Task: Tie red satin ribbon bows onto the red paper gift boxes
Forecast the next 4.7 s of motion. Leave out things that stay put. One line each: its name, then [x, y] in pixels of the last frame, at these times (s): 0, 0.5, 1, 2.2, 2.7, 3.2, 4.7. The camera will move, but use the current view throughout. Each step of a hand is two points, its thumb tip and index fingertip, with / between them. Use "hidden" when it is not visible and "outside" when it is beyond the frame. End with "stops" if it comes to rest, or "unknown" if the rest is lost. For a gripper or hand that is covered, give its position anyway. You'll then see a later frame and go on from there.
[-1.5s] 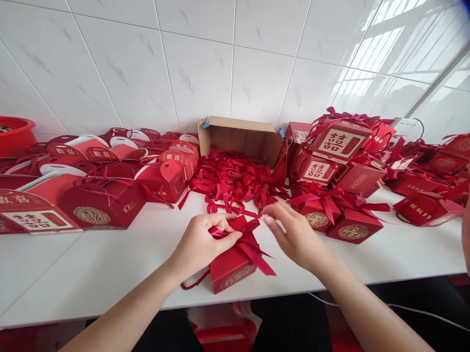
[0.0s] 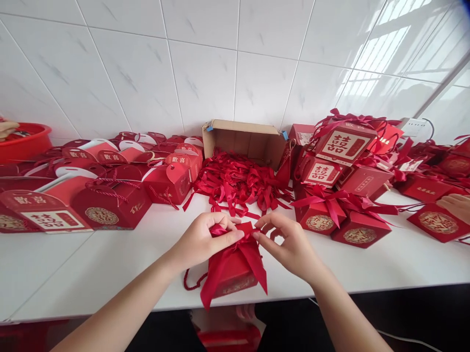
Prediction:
red paper gift box: [235, 265] [235, 264] [236, 266] [371, 195] stops
red satin ribbon: [242, 241] [245, 242] [247, 244] [387, 174] stops
red paper gift box: [114, 202] [114, 202] [114, 202] [114, 202] [114, 202] [189, 251] [231, 253]
left hand: [242, 231]/[221, 241] [246, 241]/[218, 238] [246, 244]/[220, 236] [204, 265]/[198, 253] [119, 220]/[70, 203] [186, 276]/[172, 240] [221, 281]/[201, 223]
right hand: [255, 234]/[255, 231] [268, 241]/[254, 228] [271, 243]/[258, 235] [348, 226]/[416, 215] unknown

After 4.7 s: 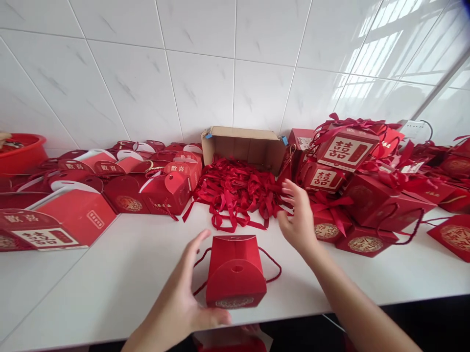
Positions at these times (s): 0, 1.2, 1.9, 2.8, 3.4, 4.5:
red paper gift box: [235, 273] [236, 238] [236, 238] [237, 243] stops
red satin ribbon: hidden hidden [273, 216] [279, 232] [278, 229] [275, 228]
left hand: [225, 302]/[202, 236] [93, 240]/[208, 200] [235, 203]/[232, 217] [239, 226]/[238, 219] [241, 222]/[242, 217] [239, 218]/[241, 222]

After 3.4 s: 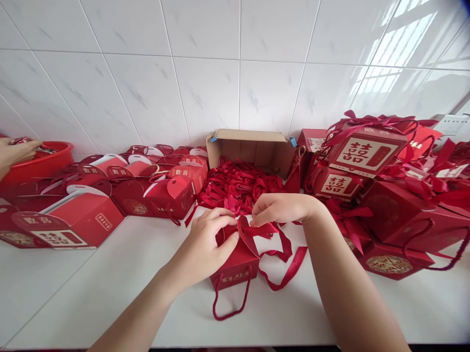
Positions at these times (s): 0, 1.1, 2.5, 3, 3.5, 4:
red paper gift box: [235, 254] [234, 257] [228, 256] [227, 260] stops
red satin ribbon: [279, 244] [276, 242] hidden [235, 254] [236, 261] [236, 260]
left hand: [239, 233]/[242, 227] [238, 229]/[240, 232] [208, 249]/[203, 244] [193, 248]/[191, 232] [197, 251]/[194, 233] [197, 251]/[198, 242]

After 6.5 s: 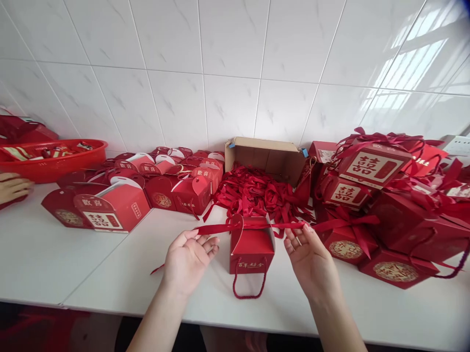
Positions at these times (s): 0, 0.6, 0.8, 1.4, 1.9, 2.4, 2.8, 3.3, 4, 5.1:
red satin ribbon: [250, 226] [251, 220] [252, 220] [258, 222] [256, 221] [252, 220] [252, 220] [252, 215] [255, 215] [270, 167]
right hand: [306, 225]/[304, 226] [312, 221]/[317, 219] [314, 219]/[319, 220] [287, 237]/[286, 243] [294, 220]/[279, 225] [305, 206]/[302, 198] [314, 193]/[308, 194] [298, 154]/[283, 163] [296, 136]/[275, 150] [279, 171]/[274, 180]

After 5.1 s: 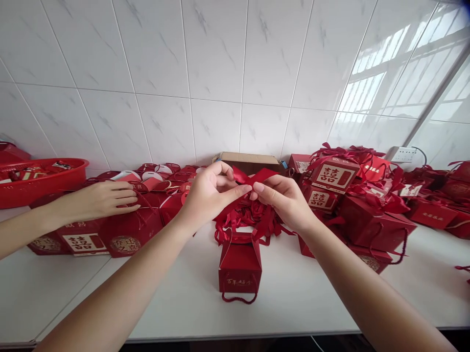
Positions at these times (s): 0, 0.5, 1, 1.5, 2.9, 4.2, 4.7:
red satin ribbon: [248, 184] [241, 198] [248, 215] [244, 248] [245, 247] [255, 240] [241, 240]
left hand: [253, 187]/[234, 184] [239, 187]/[235, 182] [209, 205]/[193, 167] [190, 251]/[195, 242] [235, 252]/[234, 247] [248, 232]/[243, 215] [232, 244]/[227, 237]
right hand: [255, 186]/[252, 194] [256, 194]/[244, 198] [296, 208]/[297, 218] [312, 259]/[314, 258] [263, 247]/[271, 261] [266, 243]/[261, 238] [251, 240]/[248, 244]

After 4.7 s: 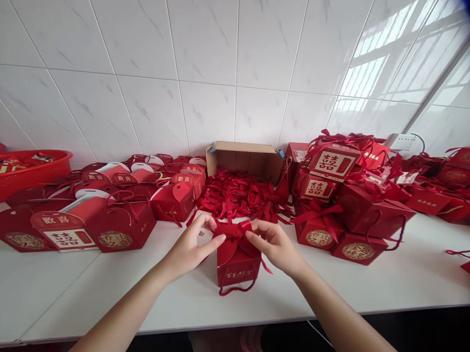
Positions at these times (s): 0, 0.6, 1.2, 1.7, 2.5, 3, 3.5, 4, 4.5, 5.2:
red paper gift box: [238, 259] [235, 263] [234, 263] [233, 264] [232, 266] [230, 267] [232, 267] stops
red satin ribbon: [235, 232] [230, 232] [233, 229] [233, 232] [235, 230] [237, 240] [237, 250] [231, 249] [232, 252] [236, 249]
left hand: [226, 236]/[221, 229] [230, 226]/[223, 242] [233, 230]/[227, 232] [229, 235]/[225, 236] [233, 231]/[227, 224] [232, 240]/[233, 240] [231, 242]/[232, 247] [225, 237]/[228, 246] [224, 248]/[226, 247] [239, 236]/[230, 244]
right hand: [245, 231]/[242, 236] [236, 235]/[234, 237] [237, 231]/[241, 244] [237, 234]/[233, 228] [232, 236]/[232, 252] [240, 241]/[233, 255] [250, 257]/[246, 236] [247, 242]/[230, 246] [254, 248]/[229, 253] [254, 247]/[235, 260]

